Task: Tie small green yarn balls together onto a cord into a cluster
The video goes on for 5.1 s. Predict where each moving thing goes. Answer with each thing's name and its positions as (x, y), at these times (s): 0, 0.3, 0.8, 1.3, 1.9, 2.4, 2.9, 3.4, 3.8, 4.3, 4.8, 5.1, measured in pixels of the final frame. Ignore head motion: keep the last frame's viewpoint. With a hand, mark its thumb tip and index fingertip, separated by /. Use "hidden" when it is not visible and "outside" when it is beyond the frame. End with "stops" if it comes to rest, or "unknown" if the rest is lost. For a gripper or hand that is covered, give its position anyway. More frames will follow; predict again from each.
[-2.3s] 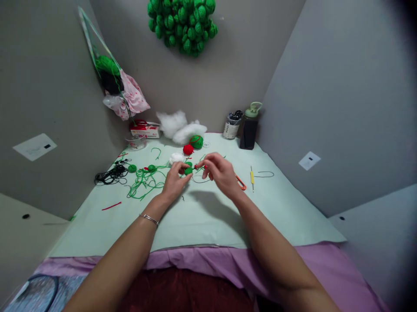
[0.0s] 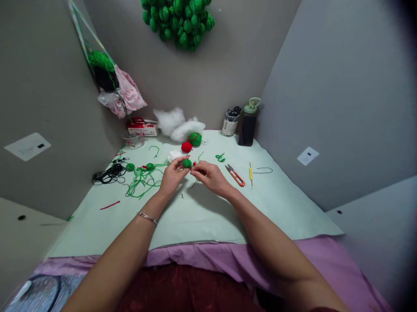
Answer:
left hand: (191, 169)/(188, 158) (191, 169)/(187, 160) (189, 166)/(186, 156) (190, 167)/(187, 159) (192, 167)/(187, 159) (191, 167)/(187, 159) (190, 165)/(189, 161) (190, 166)/(186, 159) (190, 166)/(187, 161) (190, 166)/(187, 161) (193, 168)/(190, 163) (197, 171)/(196, 166)
right hand: (191, 172)/(192, 176) (191, 171)/(191, 174) (197, 166)/(191, 169) (195, 167)/(194, 168) (194, 170)/(192, 172) (193, 170)/(193, 174) (192, 170)/(192, 171) (191, 169)/(193, 172) (191, 170)/(192, 171) (191, 169)/(193, 171) (194, 167)/(195, 164) (196, 165)/(197, 167)

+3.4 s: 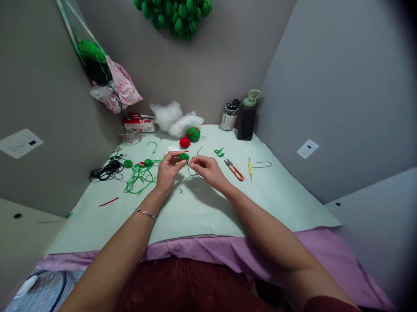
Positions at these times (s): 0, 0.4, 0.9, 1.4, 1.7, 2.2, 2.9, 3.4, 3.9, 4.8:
small green yarn ball: (184, 157) (186, 158) (186, 157) (187, 159) (191, 163) (195, 169) (189, 196) (191, 168) (190, 165) (187, 160)
black cord with needle: (193, 174) (194, 174) (194, 173) (198, 175) (196, 176) (206, 160) (223, 169) (208, 173) (197, 183) (202, 177)
left hand: (188, 161)/(184, 154) (189, 161)/(185, 156) (188, 161)/(185, 156) (192, 163)/(188, 158) (195, 166)/(195, 161) (199, 172)/(198, 168) (186, 202)/(195, 198) (192, 165)/(195, 164) (192, 164)/(191, 161) (188, 159)/(189, 156)
right hand: (189, 165)/(191, 168) (190, 165)/(191, 167) (189, 164)/(191, 166) (192, 163)/(194, 159) (195, 160)/(196, 162) (216, 144)/(218, 145) (255, 137)/(251, 137) (201, 153)/(197, 157) (192, 168)/(191, 175) (201, 156)/(198, 160)

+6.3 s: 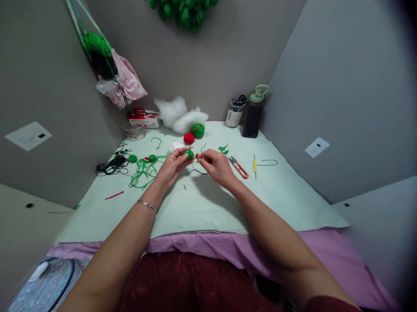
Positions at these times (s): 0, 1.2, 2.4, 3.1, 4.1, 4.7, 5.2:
small green yarn ball: (190, 154) (191, 155) (195, 163) (195, 161) (192, 158) (195, 160) (196, 160)
black cord with needle: (200, 172) (198, 171) (214, 151) (213, 164) (203, 170) stops
left hand: (190, 154)/(189, 150) (191, 155)/(189, 153) (197, 162)/(199, 159) (196, 162)/(197, 157) (194, 161)/(193, 154) (196, 163)/(195, 156) (196, 162)/(197, 156)
right hand: (200, 160)/(199, 163) (195, 161)/(196, 164) (238, 128)/(240, 134) (223, 137)/(223, 139) (202, 159)/(200, 163) stops

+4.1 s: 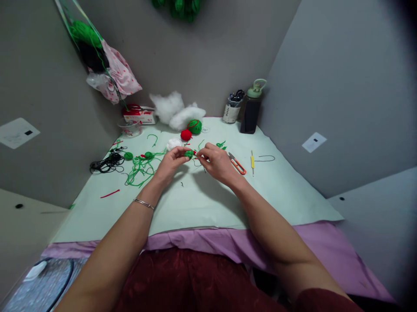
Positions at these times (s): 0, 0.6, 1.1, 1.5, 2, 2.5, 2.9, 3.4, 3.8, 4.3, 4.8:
black cord with needle: (200, 166) (204, 167) (203, 166) (203, 166) (204, 166) (203, 166) (196, 169) (195, 170) (195, 172) (228, 141) (211, 165)
left hand: (191, 158)/(190, 150) (192, 160)/(192, 153) (193, 159)/(194, 152) (194, 158)/(197, 154) (194, 159)/(199, 153) (195, 159)/(195, 151) (195, 161)/(195, 153) (195, 163)/(197, 157) (194, 165)/(195, 164) (192, 164)/(195, 158) (194, 161)/(193, 154)
right hand: (199, 156)/(197, 159) (199, 157)/(196, 158) (200, 156)/(197, 157) (202, 157)/(200, 158) (199, 157)/(200, 159) (200, 156)/(201, 155) (195, 159)/(196, 160) (195, 157)/(193, 159) (194, 156)/(192, 161) (282, 112)/(282, 119) (214, 139)/(215, 140)

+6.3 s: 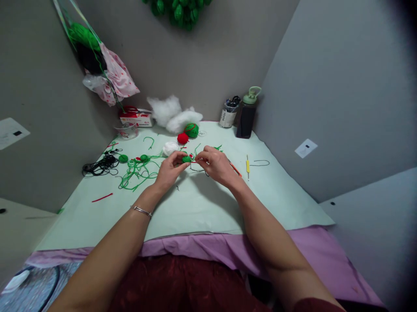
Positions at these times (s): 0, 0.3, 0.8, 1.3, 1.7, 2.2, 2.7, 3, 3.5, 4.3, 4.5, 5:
small green yarn ball: (186, 159) (188, 160) (188, 160) (187, 159) (188, 159) (189, 159) (188, 157) (188, 158) (194, 167) (179, 161) (168, 155) (171, 152)
black cord with needle: (199, 170) (201, 172) (201, 173) (202, 173) (201, 172) (200, 174) (193, 174) (192, 176) (193, 179) (210, 156) stops
left hand: (191, 164)/(187, 157) (192, 165)/(190, 157) (193, 165)/(191, 158) (193, 164)/(190, 156) (193, 164)/(190, 156) (194, 163)/(192, 156) (189, 158)/(190, 157) (191, 159)/(192, 158) (196, 167)/(200, 167) (180, 154)/(183, 158) (171, 146)/(176, 149) (169, 140)/(176, 151)
right hand: (198, 160)/(195, 163) (198, 161)/(195, 163) (195, 162)/(195, 164) (195, 162)/(195, 164) (195, 162)/(195, 163) (192, 163)/(194, 160) (191, 164)/(194, 165) (189, 163)/(195, 165) (194, 160)/(194, 162) (229, 134)/(231, 141) (238, 136)/(237, 140) (240, 137)/(239, 141)

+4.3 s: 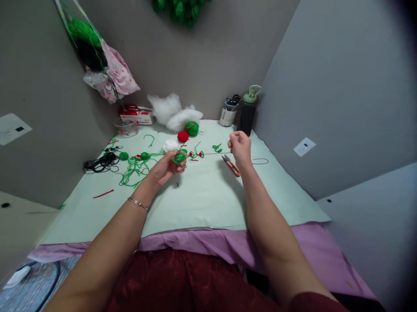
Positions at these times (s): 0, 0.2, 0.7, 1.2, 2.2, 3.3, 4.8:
small green yarn ball: (180, 158) (169, 152) (172, 149) (183, 156) (190, 161) (190, 164) hidden
black cord with needle: (210, 153) (208, 151) (209, 152) (205, 167) (207, 168) (208, 168) (194, 147)
left hand: (181, 151)/(183, 156) (171, 143)/(176, 147) (170, 137)/(177, 149) (183, 154)/(187, 150) (192, 166)/(194, 148) (192, 170)/(197, 152) (166, 150)/(166, 147)
right hand: (228, 132)/(231, 139) (238, 134)/(237, 139) (240, 135)/(239, 139) (210, 150)/(209, 154) (199, 157)/(202, 165) unknown

